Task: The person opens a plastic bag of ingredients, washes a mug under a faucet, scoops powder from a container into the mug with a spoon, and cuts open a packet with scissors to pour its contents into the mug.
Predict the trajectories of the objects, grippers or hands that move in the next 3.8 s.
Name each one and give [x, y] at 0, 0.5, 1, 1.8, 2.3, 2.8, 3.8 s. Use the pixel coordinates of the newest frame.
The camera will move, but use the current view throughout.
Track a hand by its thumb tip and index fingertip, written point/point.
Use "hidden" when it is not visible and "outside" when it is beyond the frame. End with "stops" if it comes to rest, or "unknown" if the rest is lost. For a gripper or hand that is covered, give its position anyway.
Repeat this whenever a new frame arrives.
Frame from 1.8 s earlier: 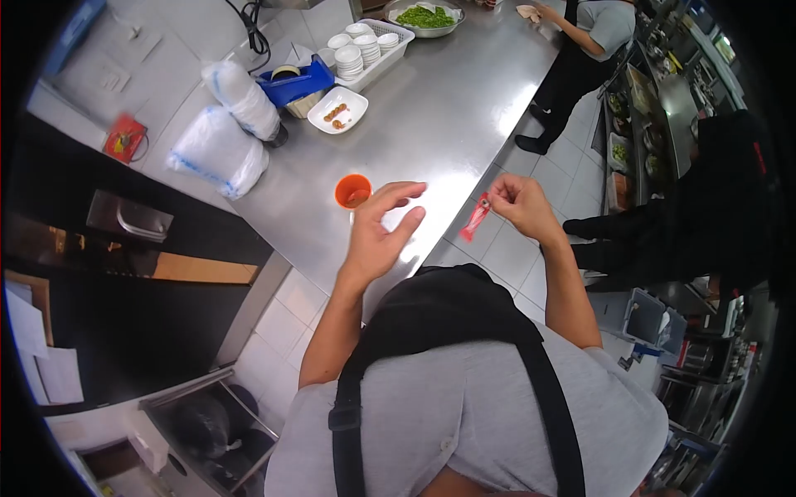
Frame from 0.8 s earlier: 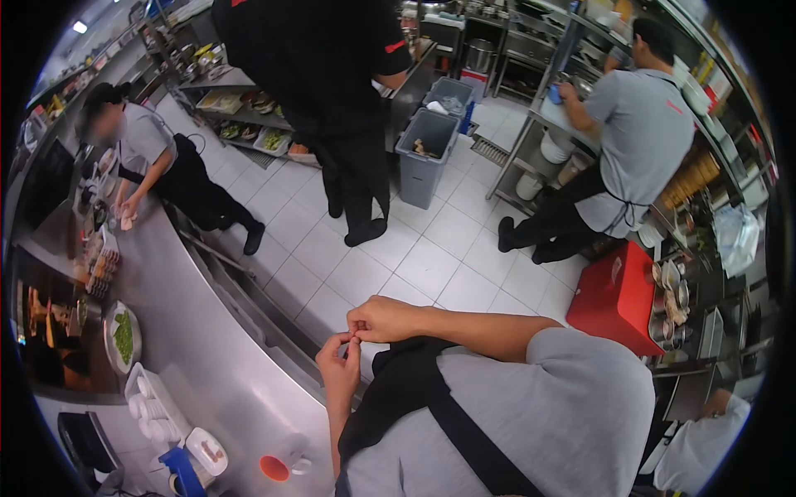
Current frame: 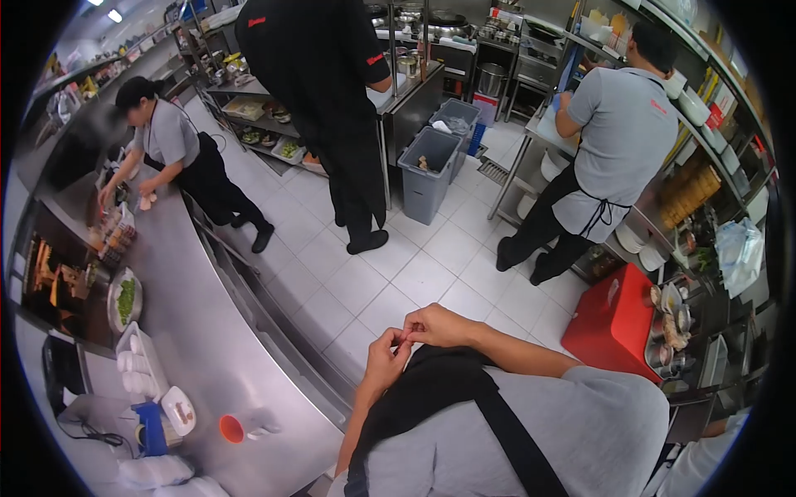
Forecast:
small red packet: [405, 335] [472, 279] [552, 342] [641, 414] [673, 418] [701, 407] [732, 358]
left hand: [410, 340]/[408, 338] [470, 282]/[467, 286] [549, 339]/[547, 341] [640, 415]/[635, 415] [675, 417]/[672, 416] [703, 405]/[701, 404] [731, 358]/[729, 360]
right hand: [411, 341]/[410, 337] [484, 280]/[483, 279] [558, 342]/[557, 344] [644, 416]/[641, 418] [674, 418]/[672, 421] [700, 409]/[700, 411] [734, 358]/[733, 360]

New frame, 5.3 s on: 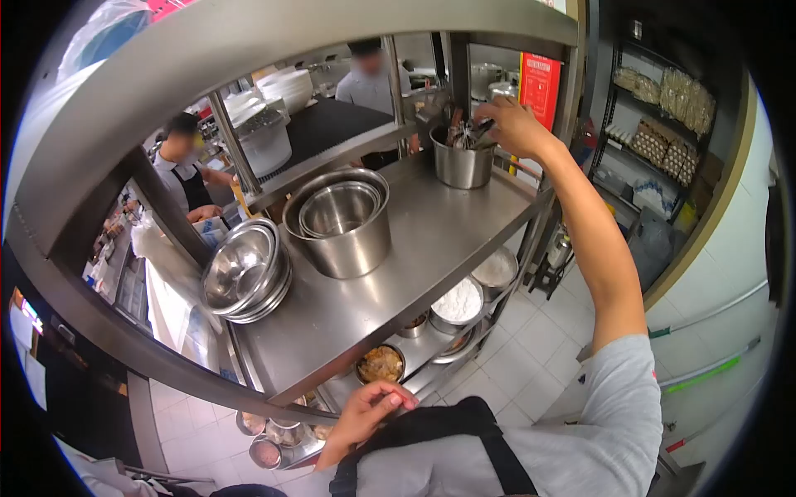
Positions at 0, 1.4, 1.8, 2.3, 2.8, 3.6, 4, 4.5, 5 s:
small red packet: [404, 403] [432, 350] [386, 388] [333, 486] outside [243, 463] [231, 459] [245, 466] [167, 480]
black-handled scissors: [480, 129] [456, 322] [431, 366] [362, 458] [457, 246] [458, 124] hidden hidden hidden
left hand: [400, 397]/[409, 398] [430, 357]/[434, 349] [389, 399]/[389, 391] [338, 491]/[335, 482] outside [229, 470]/[231, 456] [216, 461]/[221, 452] [231, 471]/[244, 465] [166, 483]/[161, 475]
right hand: [491, 129]/[478, 118] [489, 357]/[448, 321] [467, 373]/[425, 360] [406, 442]/[357, 448] [495, 261]/[453, 232] [472, 116]/[470, 111] [407, 401]/[388, 396] [261, 472]/[247, 465] [175, 483]/[173, 480]

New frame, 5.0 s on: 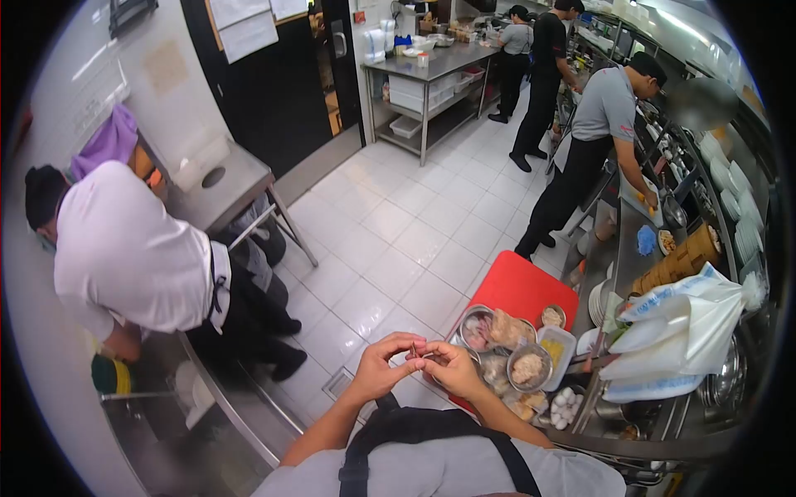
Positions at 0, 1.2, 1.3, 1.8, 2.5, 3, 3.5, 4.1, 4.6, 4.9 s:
small red packet: [418, 352] [389, 118] [389, 108] [417, 71] [427, 48] [422, 50] [422, 48] [425, 52] [452, 55] [484, 63]
white mug with orange interior: [423, 60] [423, 60] [423, 60] [423, 60] [423, 60] [423, 60] [423, 60] [423, 60] [449, 66] [477, 78]
left hand: [422, 363]/[424, 345] [389, 115]/[392, 114] [389, 105]/[392, 102] [382, 83]/[384, 83] [376, 134]/[376, 139] [369, 121]/[369, 124] [377, 87]/[377, 88] [426, 58]/[426, 61] [445, 62]/[444, 66] [473, 71]/[471, 75]
right hand: [420, 363]/[416, 351] [391, 125]/[389, 122] [391, 114]/[390, 112] [416, 72]/[417, 72] [429, 49]/[429, 49] [424, 49]/[422, 49] [424, 48]/[423, 48] [427, 53]/[428, 53] [453, 55]/[453, 55] [484, 64]/[485, 64]

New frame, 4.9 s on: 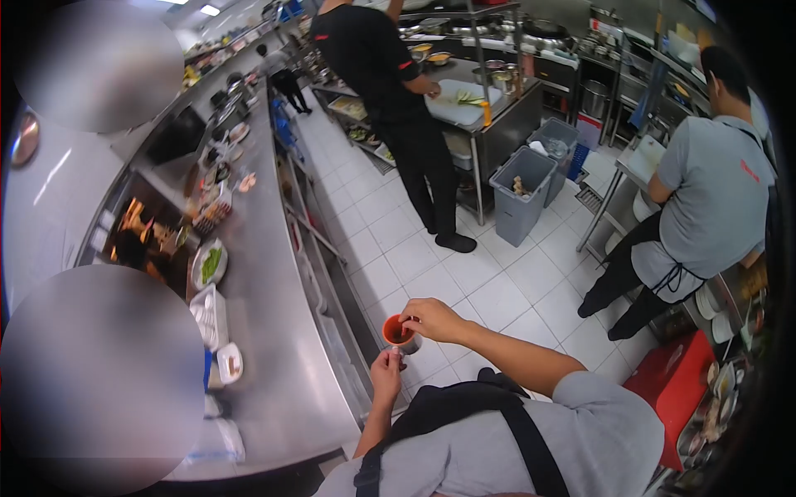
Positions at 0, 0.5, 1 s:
small red packet: [402, 326] [469, 246] [489, 184]
white mug with orange interior: [400, 334] [464, 258] [450, 216]
left hand: [394, 349]/[402, 357] [453, 264]/[454, 274] [440, 219]/[442, 230]
right hand: [406, 326]/[403, 321] [473, 244]/[474, 241] [500, 182]/[500, 182]

